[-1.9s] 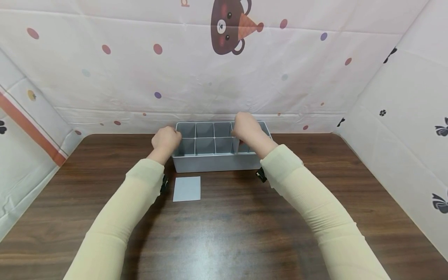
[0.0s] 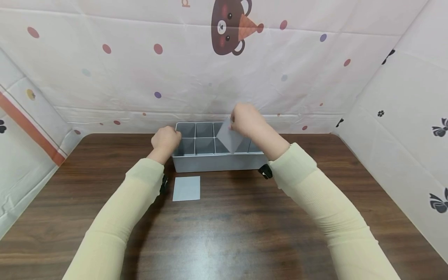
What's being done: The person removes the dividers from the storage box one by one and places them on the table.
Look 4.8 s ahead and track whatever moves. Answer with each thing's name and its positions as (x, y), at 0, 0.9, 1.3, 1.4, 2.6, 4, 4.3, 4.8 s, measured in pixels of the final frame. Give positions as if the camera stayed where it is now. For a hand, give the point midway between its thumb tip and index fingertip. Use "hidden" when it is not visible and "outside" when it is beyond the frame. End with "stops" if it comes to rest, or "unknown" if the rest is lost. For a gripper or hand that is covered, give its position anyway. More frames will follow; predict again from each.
gray square divider: (230, 135) (224, 176) (220, 184) stops
right hand: (233, 125) (223, 169) (218, 178) (218, 177) (216, 180) (218, 142) (216, 142) (216, 148)

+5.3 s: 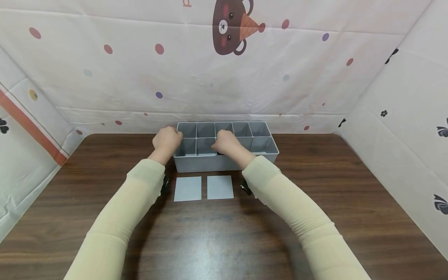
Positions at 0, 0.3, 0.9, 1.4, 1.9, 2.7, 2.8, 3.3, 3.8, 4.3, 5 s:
gray square divider: (216, 149) (216, 148) (216, 148) (216, 145) (217, 143) (218, 141) (219, 140) (222, 136) (228, 135) (239, 144) (252, 173)
right hand: (217, 147) (217, 147) (216, 146) (216, 142) (215, 138) (218, 131) (218, 130) (222, 125) (231, 125) (242, 137) (251, 165)

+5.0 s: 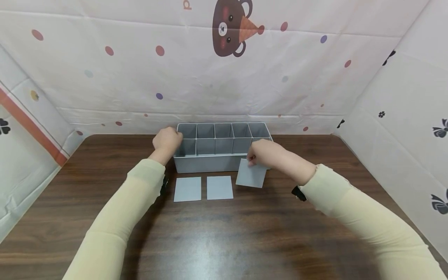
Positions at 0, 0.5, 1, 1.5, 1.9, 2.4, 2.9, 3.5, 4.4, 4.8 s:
gray square divider: (251, 173) (250, 182) (252, 185) (251, 182) (251, 183) stops
right hand: (250, 165) (249, 174) (249, 177) (250, 179) (249, 180) (249, 182) (237, 160) (206, 146) (195, 149) (195, 148)

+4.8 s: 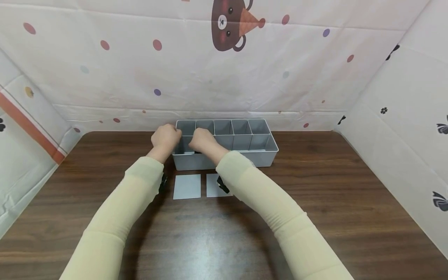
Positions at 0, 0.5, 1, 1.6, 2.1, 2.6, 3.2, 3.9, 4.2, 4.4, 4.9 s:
gray square divider: (195, 146) (194, 144) (194, 142) (194, 138) (206, 117) (253, 126) (285, 167) (283, 179) stops
right hand: (194, 145) (194, 143) (192, 137) (193, 130) (210, 109) (260, 122) (286, 163) (282, 179) (279, 177) stops

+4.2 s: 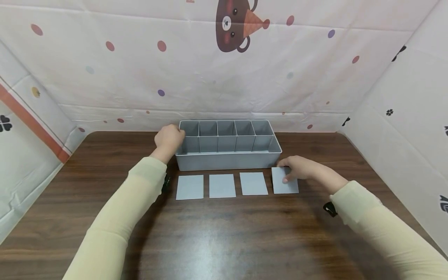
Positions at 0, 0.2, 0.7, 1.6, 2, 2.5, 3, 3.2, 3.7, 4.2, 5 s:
right hand: (283, 179) (281, 177) (282, 179) (281, 180) (281, 180) (284, 176) (290, 142) (283, 129) (263, 119) (257, 125) (256, 128)

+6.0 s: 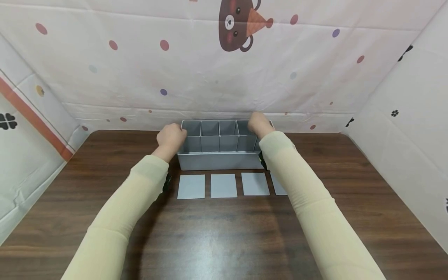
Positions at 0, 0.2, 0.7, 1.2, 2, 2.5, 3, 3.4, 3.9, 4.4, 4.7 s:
right hand: (256, 126) (255, 125) (253, 124) (253, 123) (255, 127) (258, 123) (259, 118) (260, 116) (261, 113) (262, 111) (262, 109)

